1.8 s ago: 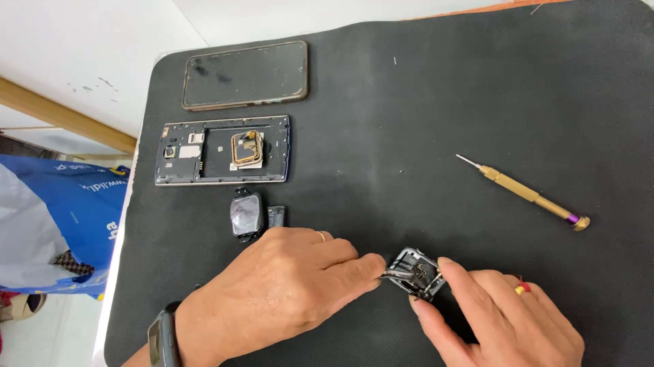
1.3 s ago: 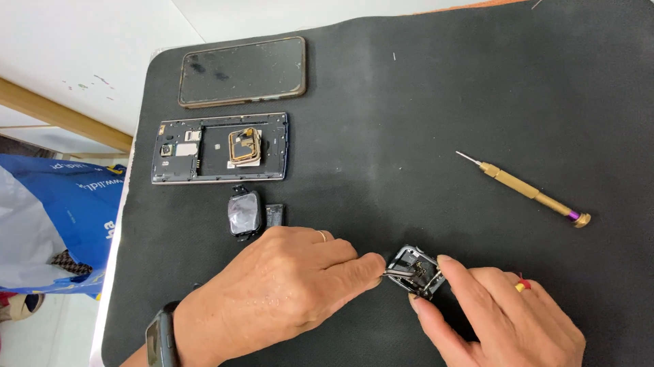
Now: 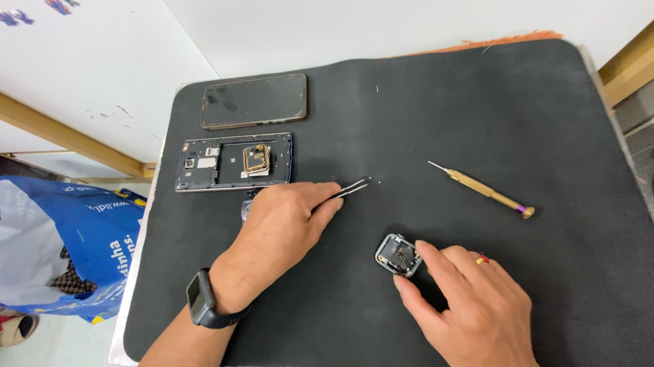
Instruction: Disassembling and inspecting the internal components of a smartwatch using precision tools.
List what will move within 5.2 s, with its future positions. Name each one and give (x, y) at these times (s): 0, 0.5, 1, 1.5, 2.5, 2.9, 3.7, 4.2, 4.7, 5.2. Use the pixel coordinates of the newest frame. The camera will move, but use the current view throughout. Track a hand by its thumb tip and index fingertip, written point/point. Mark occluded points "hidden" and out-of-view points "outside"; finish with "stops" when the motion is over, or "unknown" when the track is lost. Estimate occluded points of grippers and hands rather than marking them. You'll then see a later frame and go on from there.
open smartwatch case: (399, 255) (409, 256) (409, 256) (409, 256) (410, 261) (411, 261) (412, 263) (414, 266) (415, 266) (417, 261)
curved metal tweezers: (336, 195) (324, 232) (200, 225) (199, 251) stops
gold precision screwdriver: (483, 190) (483, 190) (483, 190) (483, 190) (474, 178) (461, 244) (464, 247) (460, 243) (508, 256) (519, 245)
left hand: (336, 200)/(321, 214) (317, 244)/(306, 255) (195, 245)/(193, 244) (368, 305)/(375, 255) (392, 273)/(398, 240) (393, 276)/(400, 242) (401, 258)/(381, 269) (400, 277)/(408, 246) (392, 281)/(409, 243) (203, 266)/(180, 244)
right hand: (405, 264)/(422, 249) (416, 305)/(428, 259) unknown

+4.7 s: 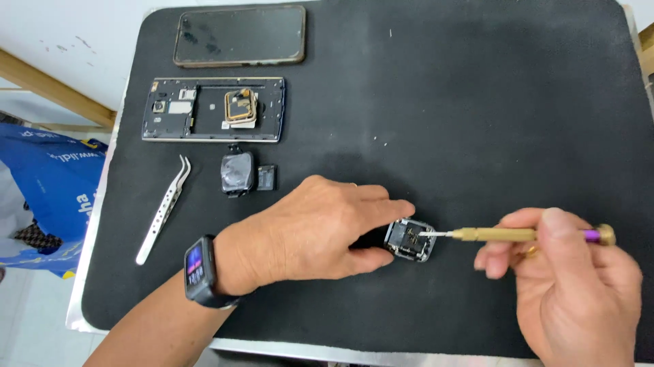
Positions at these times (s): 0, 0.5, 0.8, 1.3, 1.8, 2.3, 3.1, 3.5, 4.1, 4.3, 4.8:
open smartwatch case: (411, 240) (413, 235) (413, 235) (411, 247) (411, 248) (403, 256) (410, 252) (397, 256) stops
curved metal tweezers: (165, 209) (165, 209) (164, 207) (300, 275) (375, 258) (399, 248) (405, 250) (404, 251) (386, 259) (379, 248) (375, 245)
gold precision screwdriver: (516, 234) (527, 225) (484, 238) (486, 253) (460, 275) (464, 278) (478, 274) (453, 280) (453, 280) (450, 281) (455, 277)
left hand: (385, 255)/(408, 214) (166, 228)/(136, 200) (157, 221)/(156, 214) (309, 288)/(315, 262) (367, 262)/(377, 240) (365, 253)/(388, 233) (367, 266)/(392, 237) (366, 260)/(390, 241) (376, 267)/(381, 249) (374, 261)/(378, 238) (373, 258)/(376, 230)
right hand: (545, 220)/(497, 226) (542, 252)/(529, 219) (460, 245)/(450, 215) (437, 259)/(438, 243) (438, 283)/(428, 292) (453, 313)/(426, 283) (422, 287)/(394, 248) (434, 326)/(417, 302) (449, 327)/(430, 313) (443, 323)/(424, 313) (441, 322)/(428, 304)

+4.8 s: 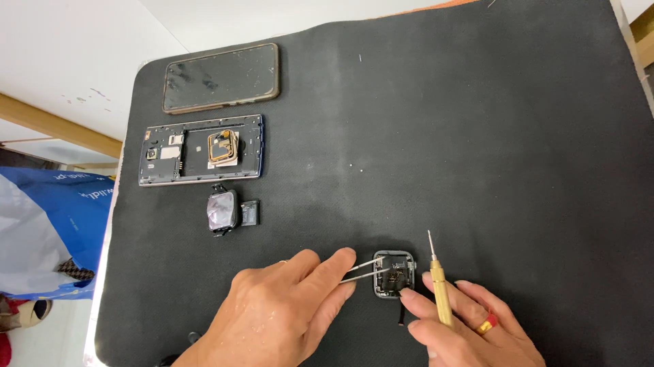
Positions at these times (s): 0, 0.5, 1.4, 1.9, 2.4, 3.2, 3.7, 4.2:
curved metal tweezers: (347, 275) (358, 267) (370, 266) (376, 266) (377, 264) (378, 267) (355, 258) (275, 236)
left hand: (347, 288)/(348, 260) (351, 280)/(362, 254) (355, 280)/(365, 265) (367, 271)/(355, 275) (368, 272)/(348, 288) (346, 275)/(346, 291) (347, 271)/(353, 258) (356, 303)/(344, 276)
right hand: (435, 346)/(417, 328) (436, 349)/(416, 336) (441, 335)/(416, 331) (445, 336)/(416, 330) (441, 331)/(416, 329) (440, 333)/(415, 327) (420, 327)/(419, 335) (438, 318)/(415, 330)

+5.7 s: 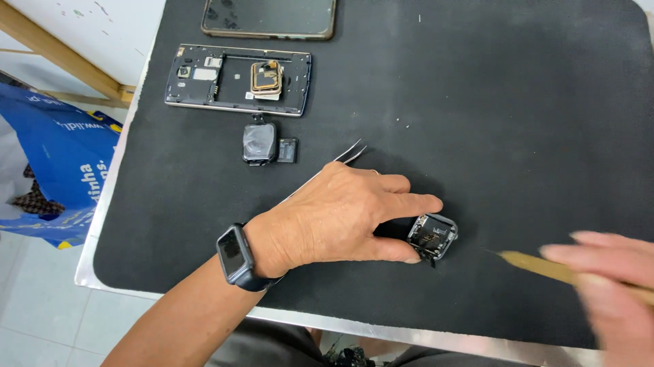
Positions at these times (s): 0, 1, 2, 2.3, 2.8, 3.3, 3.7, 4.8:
open smartwatch case: (432, 236) (428, 237) (425, 232) (420, 235) (428, 229) (423, 233) (420, 232) (417, 233)
gold precision screwdriver: (557, 271) (495, 234) (456, 189) (429, 190) (468, 179) (496, 207) (492, 206) (481, 202)
left hand: (416, 258)/(436, 207) (415, 261)/(430, 206) (418, 257)/(399, 219) (415, 255)/(401, 217) (461, 236)/(396, 238) (415, 256)/(430, 212) (419, 255)/(431, 208) (405, 254)/(426, 211)
right hand: (593, 269)/(559, 257) (482, 230)/(535, 222) (441, 174)/(464, 192) (433, 174)/(409, 185) (439, 171)/(448, 163) (471, 189)/(478, 196) (453, 188)/(483, 210) (465, 178)/(467, 196)

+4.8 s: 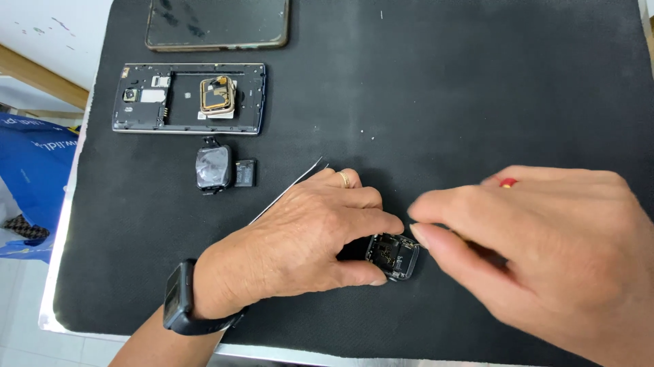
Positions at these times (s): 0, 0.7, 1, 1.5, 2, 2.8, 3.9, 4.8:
left hand: (381, 279)/(400, 233) (376, 274)/(397, 238) (379, 274)/(409, 236) (380, 277)/(394, 249) (379, 275)/(405, 240) (378, 272)/(383, 248) (381, 272)/(393, 247) (380, 272)/(389, 247)
right hand: (432, 205)/(433, 227) (435, 216)/(419, 216) (432, 222)/(436, 232) (455, 218)/(425, 233) (440, 212)/(436, 232) (441, 214)/(425, 223) (435, 210)/(434, 223) (447, 214)/(418, 207)

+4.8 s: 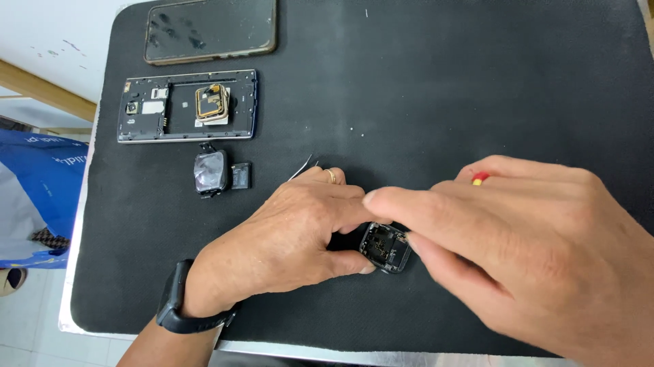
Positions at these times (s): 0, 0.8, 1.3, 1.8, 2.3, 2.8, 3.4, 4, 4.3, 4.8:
open smartwatch case: (385, 247) (384, 247) (385, 247) (385, 248) (389, 247) (389, 271) (384, 292) (382, 291) (379, 295) (376, 292)
gold precision screwdriver: hidden (425, 237) (456, 231) (485, 226) (513, 221) (565, 291) (521, 305) (519, 308) (528, 302) (455, 285)
left hand: (368, 266)/(375, 240) (370, 266)/(379, 240) (371, 267)/(377, 243) (370, 266)/(382, 242) (374, 292)/(388, 207) (393, 289)/(373, 255) (373, 314)/(385, 269) (384, 315)/(383, 268) (378, 261)/(361, 289) (367, 251)/(317, 287)
right hand: (420, 204)/(387, 198) (413, 212)/(400, 201) (421, 214)/(401, 200) (405, 210)/(402, 212) (487, 199)/(475, 174) (567, 277)/(606, 243) (525, 285)/(585, 262) (523, 272)/(586, 255) (524, 263)/(584, 244) (457, 238)/(465, 226)

